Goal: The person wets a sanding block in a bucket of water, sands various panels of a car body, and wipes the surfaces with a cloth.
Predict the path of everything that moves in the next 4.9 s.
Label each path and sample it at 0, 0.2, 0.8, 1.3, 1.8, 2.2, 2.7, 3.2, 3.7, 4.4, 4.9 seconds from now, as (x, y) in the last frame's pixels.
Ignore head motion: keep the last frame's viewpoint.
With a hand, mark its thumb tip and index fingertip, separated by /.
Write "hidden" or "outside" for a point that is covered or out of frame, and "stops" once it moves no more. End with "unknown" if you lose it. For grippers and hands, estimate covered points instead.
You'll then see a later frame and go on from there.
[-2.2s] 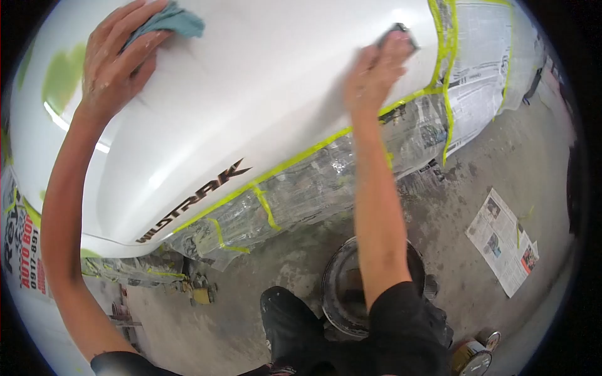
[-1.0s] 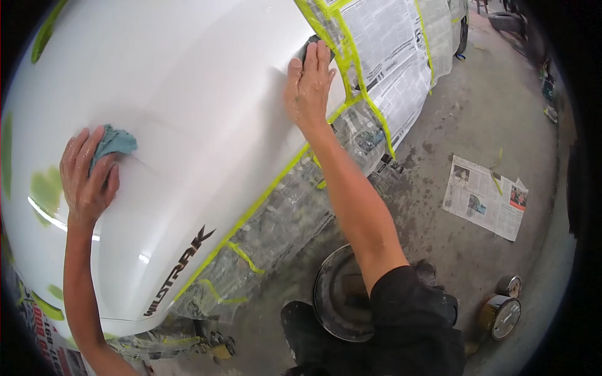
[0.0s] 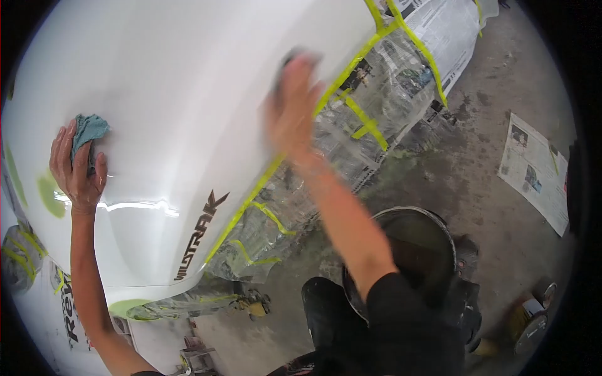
dark gray sanding block: (295, 70) (283, 81) (331, 52) (344, 51) (368, 32) (370, 24) (361, 14) outside (378, 41) (244, 196) (262, 177)
right hand: (263, 104)/(290, 69) (256, 118)/(274, 86) (299, 71)/(332, 47) (315, 67)/(341, 49) (353, 35)/(369, 23) (349, 29)/(366, 13) (335, 19)/(357, 3) (323, 9)/outside (378, 43)/(383, 35) (241, 208)/(238, 184) (244, 196)/(265, 173)

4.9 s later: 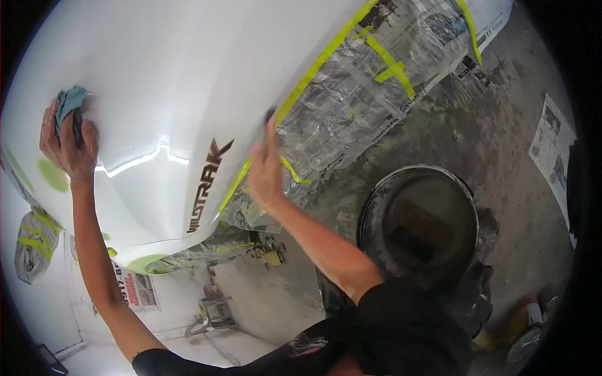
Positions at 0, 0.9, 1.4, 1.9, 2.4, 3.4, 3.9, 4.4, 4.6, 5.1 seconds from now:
teal cloth: (71, 103) (70, 104) (69, 105) (70, 106) (71, 103) hidden (342, 251) (337, 250) (335, 253) (342, 262)
dark gray sanding block: (270, 122) outside outside outside (345, 15) hidden hidden hidden (215, 207) (217, 181)
right hand: (249, 144)/(274, 117) outside outside outside (331, 5)/outside unknown

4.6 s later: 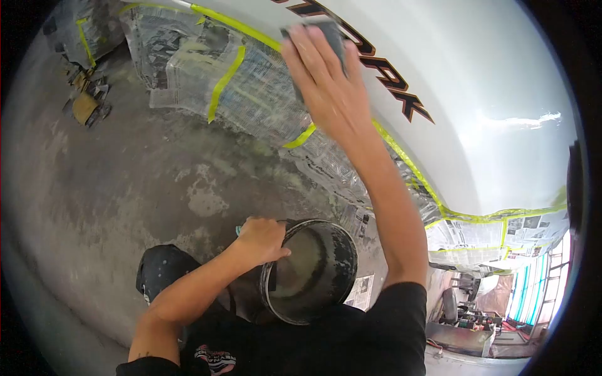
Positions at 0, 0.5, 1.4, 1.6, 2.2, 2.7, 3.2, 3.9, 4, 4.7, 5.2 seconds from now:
teal cloth: (241, 229) (233, 241) (241, 244) (239, 245) (233, 240) (221, 232) (218, 230) (218, 228) (216, 224) stops
dark gray sanding block: (318, 52) (328, 45) (370, 102) (377, 108) outside outside (223, 7) (207, 3) outside (285, 26) (252, 3)
left hand: (286, 253)/(275, 235) (279, 260)/(265, 243) (273, 261)/(263, 249) (270, 263)/(262, 251) (255, 254)/(255, 248) (242, 243)/(244, 241) (237, 239)/(241, 236) (238, 237)/(241, 235) (238, 234)/(241, 231) (237, 240)/(235, 235) (243, 242)/(239, 236)
right hand: (318, 85)/(299, 49) (309, 69)/(303, 39) (383, 123)/(353, 102) (387, 118)/(355, 97) (217, 16)/(195, 6) (205, 13)/(188, 5) (226, 22)/(210, 13) (214, 19)/(198, 10) (193, 5)/outside (268, 43)/(253, 19) (225, 28)/(218, 0)

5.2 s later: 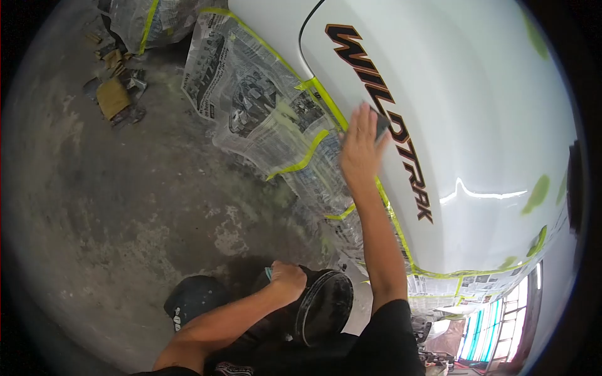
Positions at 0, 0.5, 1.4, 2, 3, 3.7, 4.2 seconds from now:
teal cloth: (269, 273) (274, 276) (278, 280) (305, 292) hidden (442, 218) (341, 10)
dark gray sanding block: (375, 126) (372, 109) (355, 99) (404, 184) (353, 289) (338, 289) hidden
left hand: (298, 289)/(292, 284) (304, 292)/(296, 286) (309, 296)/(301, 291) (333, 311)/(328, 298) (283, 314)/(282, 302) (429, 234)/(445, 234) (358, 31)/(342, 2)
right hand: (342, 127)/(351, 103) (344, 116)/(351, 90) (350, 121)/(344, 91) (394, 203)/(399, 181) (347, 298)/(355, 286) (333, 298)/(339, 287) (300, 293)/(301, 280)

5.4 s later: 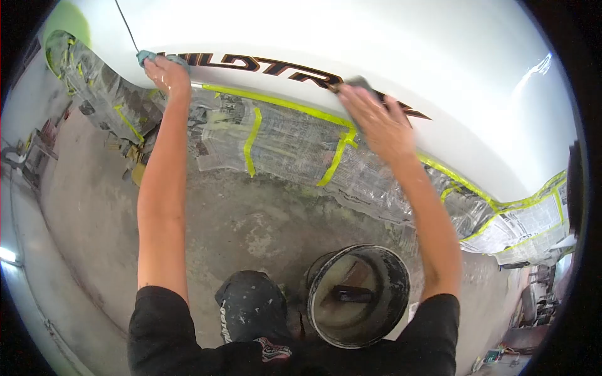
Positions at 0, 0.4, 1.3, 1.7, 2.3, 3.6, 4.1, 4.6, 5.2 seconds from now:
teal cloth: (160, 61) (305, 202) (368, 274) (363, 225) (235, 59) (345, 257) (361, 269) (364, 270) (366, 269)
dark gray sanding block: (363, 96) (351, 108) (327, 92) (463, 184) (450, 252) (452, 140) (449, 139) (421, 141) (421, 137)
left hand: (163, 58)/(152, 57) (293, 183)/(305, 177) (379, 254)/(381, 250) (369, 214)/(361, 205) (270, 65)/(246, 54) (337, 257)/(348, 247) (352, 285)/(365, 278) (355, 284)/(368, 277) (355, 282)/(369, 275)
right hand: (386, 122)/(358, 96) (367, 131)/(339, 107) (341, 115)/(315, 88) (449, 204)/(461, 179) (440, 264)/(448, 244) (413, 135)/(442, 121) (422, 139)/(448, 125) (407, 148)/(428, 127) (411, 152)/(418, 124)

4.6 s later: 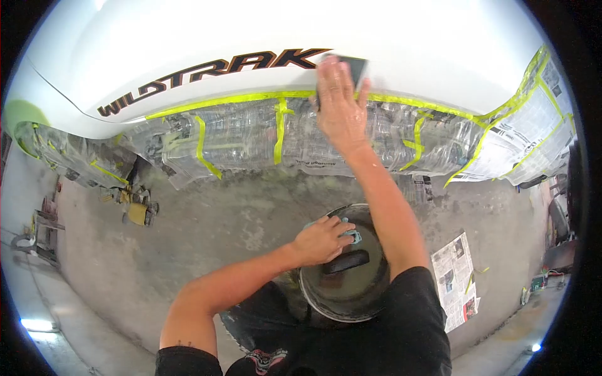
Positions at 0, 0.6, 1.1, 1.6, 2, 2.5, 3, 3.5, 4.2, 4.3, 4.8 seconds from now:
teal cloth: (345, 234) (348, 232) (350, 233) (353, 236) (347, 244) stops
dark gray sanding block: (342, 77) (340, 74) (386, 69) (326, 41) (108, 96) (172, 88) (170, 81) (163, 89) (367, 63) (406, 76) (157, 92)
left hand: (340, 251)/(352, 240) (341, 249)/(353, 239) (342, 249)/(353, 238) (344, 248)/(350, 241) (337, 248)/(341, 247) stops
right hand: (333, 91)/(339, 59) (338, 93)/(326, 62) (386, 85)/(359, 56) (322, 64)/(292, 41) (117, 109)/(102, 102) (185, 105)/(159, 97) (182, 96)/(157, 87) (172, 105)/(149, 96) (355, 85)/(342, 58) (390, 96)/(390, 66) (169, 104)/(144, 98)

